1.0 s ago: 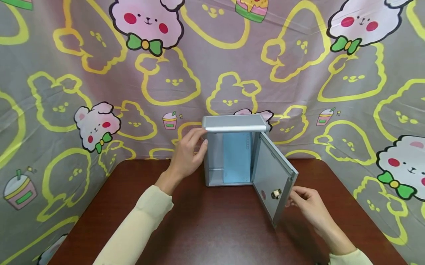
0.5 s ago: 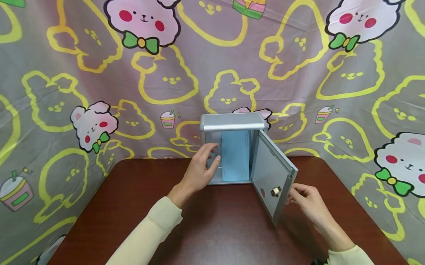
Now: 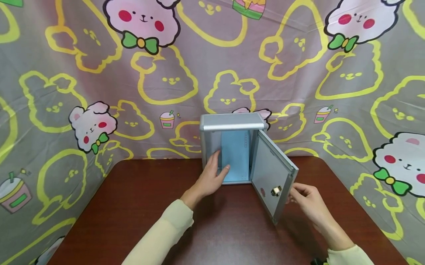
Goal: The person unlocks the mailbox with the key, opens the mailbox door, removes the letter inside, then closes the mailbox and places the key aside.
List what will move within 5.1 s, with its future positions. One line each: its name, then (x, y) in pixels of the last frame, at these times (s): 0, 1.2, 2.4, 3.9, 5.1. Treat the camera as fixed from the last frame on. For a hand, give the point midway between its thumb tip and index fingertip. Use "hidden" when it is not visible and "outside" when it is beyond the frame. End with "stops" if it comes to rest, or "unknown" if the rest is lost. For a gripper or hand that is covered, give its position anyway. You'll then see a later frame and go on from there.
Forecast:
light blue envelope: (235, 156) (237, 156) (238, 156) (238, 166) (242, 176)
left hand: (224, 157) (225, 155) (228, 158) (224, 163) (231, 172)

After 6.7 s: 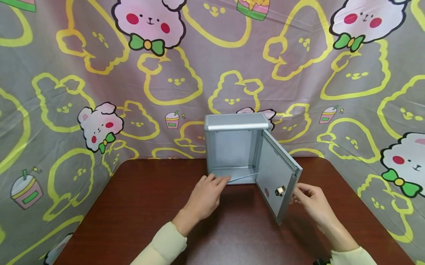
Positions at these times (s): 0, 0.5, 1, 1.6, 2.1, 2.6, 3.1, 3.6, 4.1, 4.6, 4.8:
light blue envelope: (234, 179) (236, 191) (235, 195) (234, 199) (234, 201) stops
left hand: (224, 184) (228, 194) (229, 201) (230, 209) (232, 211) (233, 214) (232, 214) (232, 215) (228, 195) (215, 153) (212, 136)

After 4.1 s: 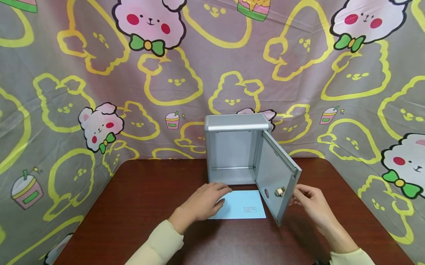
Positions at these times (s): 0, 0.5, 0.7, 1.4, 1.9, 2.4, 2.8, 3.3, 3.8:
silver mailbox door with printed front: (276, 175) (275, 176) (274, 176) (271, 177) (271, 177) (271, 176) (269, 177) (266, 176) (264, 176)
left hand: (228, 196) (215, 154) (212, 137) (215, 116) (214, 116) stops
right hand: (289, 190) (287, 191) (286, 192) (282, 192) (281, 192) (282, 191) (278, 192) (274, 193) (270, 193)

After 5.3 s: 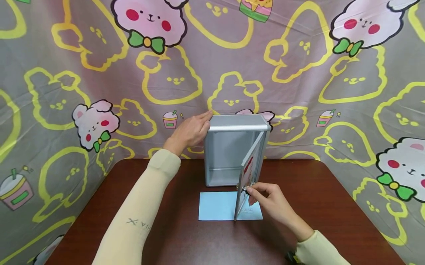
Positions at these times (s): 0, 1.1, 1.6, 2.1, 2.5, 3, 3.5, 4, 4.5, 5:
silver mailbox door with printed front: (250, 172) (244, 170) (242, 168) (240, 167) (239, 166) (236, 164) (235, 163) stops
small mailbox key: (245, 189) (235, 185) (231, 182) (226, 179) (223, 176) (221, 172) (220, 169) (219, 165) stops
right hand: (247, 193) (237, 190) (231, 188) (227, 185) (224, 183) (222, 179) (220, 176) (218, 173) (217, 171) (216, 170)

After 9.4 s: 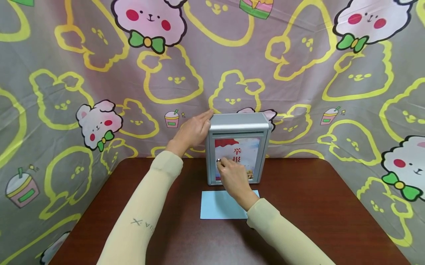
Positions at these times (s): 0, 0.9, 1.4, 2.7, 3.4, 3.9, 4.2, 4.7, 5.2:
small mailbox key: (219, 161) (220, 161) (219, 161) (227, 169) (243, 173) (260, 187) (266, 193) (266, 197) (266, 198)
right hand: (220, 165) (219, 166) (219, 166) (227, 173) (243, 179) (262, 191) (270, 197) (270, 202) (272, 204)

